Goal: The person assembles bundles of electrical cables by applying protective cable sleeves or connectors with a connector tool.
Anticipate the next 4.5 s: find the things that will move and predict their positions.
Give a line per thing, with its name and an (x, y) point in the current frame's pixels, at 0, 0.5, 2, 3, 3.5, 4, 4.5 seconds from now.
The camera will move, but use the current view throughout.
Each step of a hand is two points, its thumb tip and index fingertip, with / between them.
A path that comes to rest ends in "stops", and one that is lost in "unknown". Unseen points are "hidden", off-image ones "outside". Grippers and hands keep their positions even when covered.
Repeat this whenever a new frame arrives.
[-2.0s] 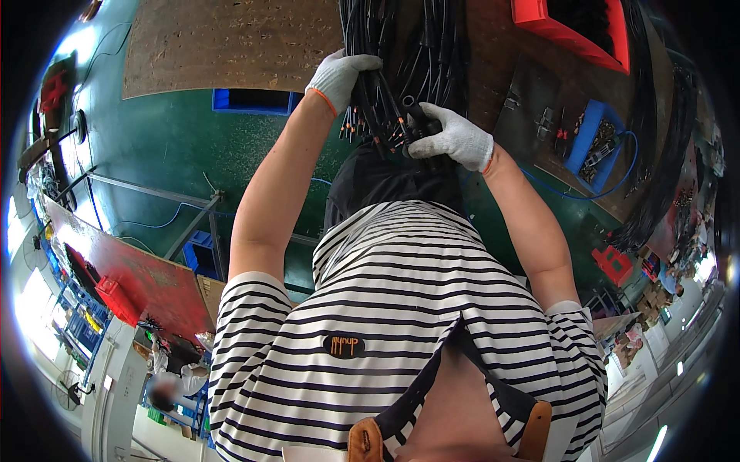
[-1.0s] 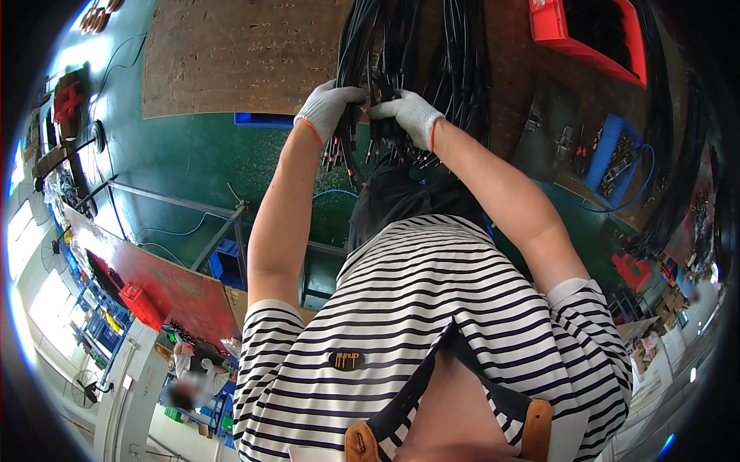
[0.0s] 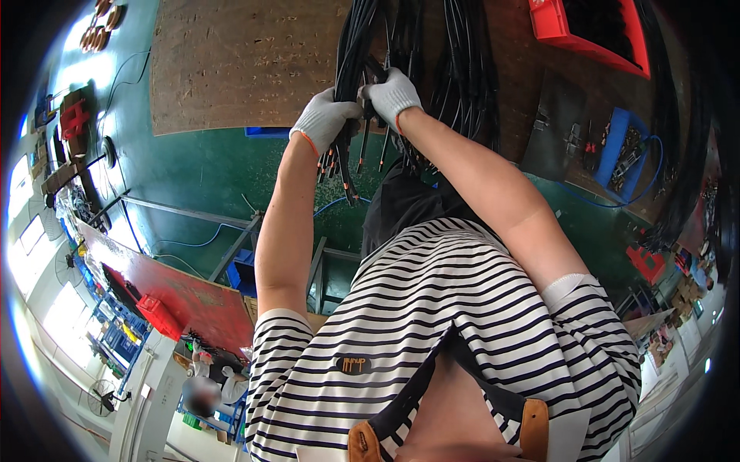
bundle of black cables with copper tips: (351, 76) (358, 76) (381, 93) (385, 88) (364, 83) (374, 81) (381, 88)
handful of black rubber sleeves: (373, 76) (380, 56) (425, 156) (405, 135) (384, 76) (394, 84) (432, 120)
left hand: (361, 110)/(358, 105) (369, 122)/(366, 110) (389, 111)/(389, 108) (392, 115)/(392, 112) (372, 108)/(373, 110) (387, 107)/(390, 106) (380, 107)/(385, 108)
right hand: (363, 92)/(379, 86) (371, 58)/(387, 57) (421, 173)/(416, 155) (391, 153)/(386, 143) (376, 72)/(386, 71) (378, 85)/(385, 78) (424, 131)/(420, 111)

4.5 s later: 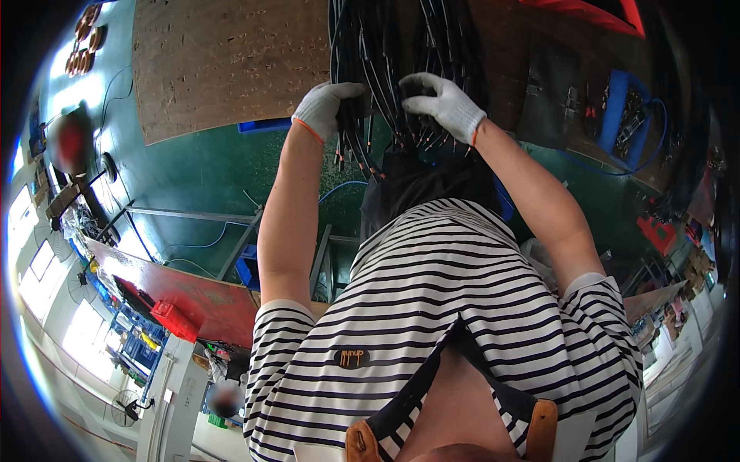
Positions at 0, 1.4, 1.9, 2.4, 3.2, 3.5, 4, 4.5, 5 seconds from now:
bundle of black cables with copper tips: (356, 67) (362, 65) (342, 74) (350, 71) (363, 70) stops
handful of black rubber sleeves: (413, 92) (395, 103) (367, 17) (373, 60) (426, 119) (416, 127) (416, 138) (425, 159) (405, 129)
left hand: (358, 86)/(364, 87) (371, 85)/(373, 85) (343, 82)/(349, 86) (361, 82)/(366, 83) (368, 86)/(369, 84) (367, 89)/(367, 84) (371, 79)/(376, 82) (378, 79)/(378, 79) (377, 81)/(377, 82)
right hand: (405, 105)/(400, 86) (378, 119)/(384, 105) (353, 21)/(363, 21) (360, 53)/(362, 56) (416, 129)/(416, 111) (413, 137)/(419, 124) (414, 145)/(408, 133) (419, 174)/(414, 159) (396, 138)/(390, 135)

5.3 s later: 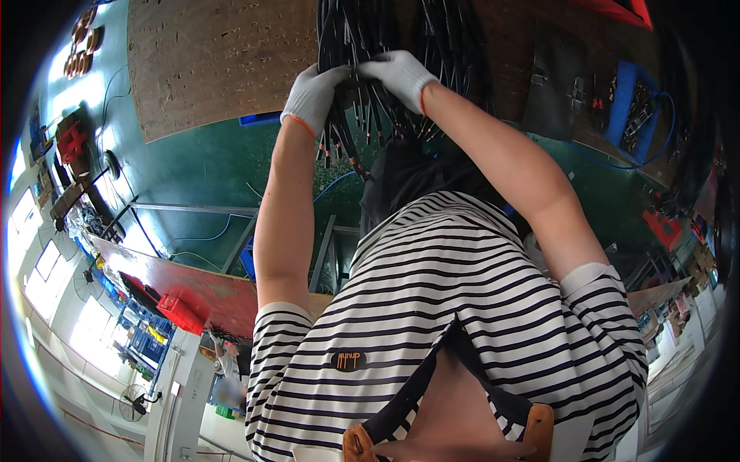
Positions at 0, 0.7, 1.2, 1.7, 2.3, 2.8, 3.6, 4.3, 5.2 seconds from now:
bundle of black cables with copper tips: (345, 55) (351, 56) (362, 59) (366, 56) (363, 56) (362, 55) (347, 61) (364, 61) (364, 57)
handful of black rubber sleeves: (368, 67) (379, 56) (395, 100) (414, 128) (411, 129) (399, 114) (379, 50) (413, 116) (412, 126)
left hand: (344, 68)/(347, 73) (352, 69)/(362, 69) (366, 72)/(370, 70) (368, 68)/(374, 69) (366, 67)/(373, 72) (374, 71)/(376, 70) (339, 66)/(352, 68) (366, 72)/(369, 67) (370, 68)/(371, 62)
right hand: (357, 70)/(359, 69) (370, 50)/(370, 50) (384, 107)/(383, 103) (407, 140)/(406, 122) (402, 141)/(401, 132) (391, 126)/(387, 123) (377, 43)/(369, 32) (408, 122)/(400, 92) (404, 146)/(396, 109)

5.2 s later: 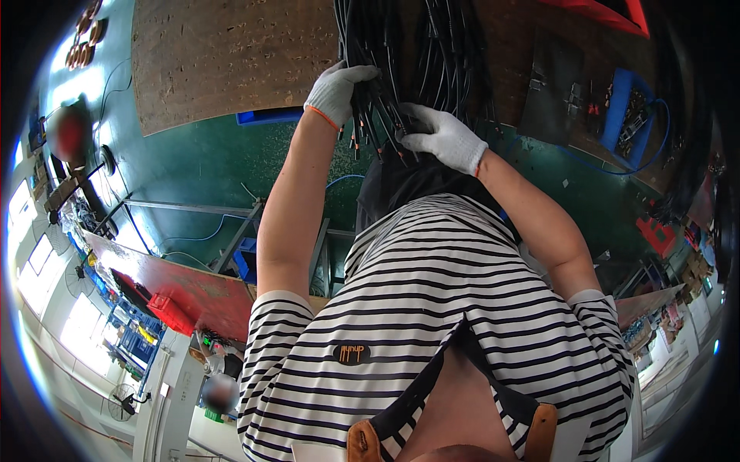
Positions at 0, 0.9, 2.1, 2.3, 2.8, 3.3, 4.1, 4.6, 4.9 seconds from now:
bundle of black cables with copper tips: (365, 58) (331, 38) outside outside outside outside (369, 35) (373, 51) (372, 55)
handful of black rubber sleeves: (410, 126) (382, 24) hidden hidden hidden hidden hidden hidden hidden
handful of black rubber sleeves: hidden hidden hidden hidden outside outside (466, 64) (478, 132) (481, 143)
left hand: (371, 69)/(372, 63) (325, 66)/(329, 71) (384, 62)/(383, 74) (386, 61)/(386, 73) (384, 63)/(384, 73) (383, 59)/(385, 71) (381, 67)/(385, 71) (388, 58)/(395, 64) (388, 55)/(396, 60)
right hand: (402, 145)/(395, 110) (368, 18)/(369, 9) outside outside outside outside (459, 82)/(443, 45) (471, 156)/(472, 128) (472, 174)/(481, 147)

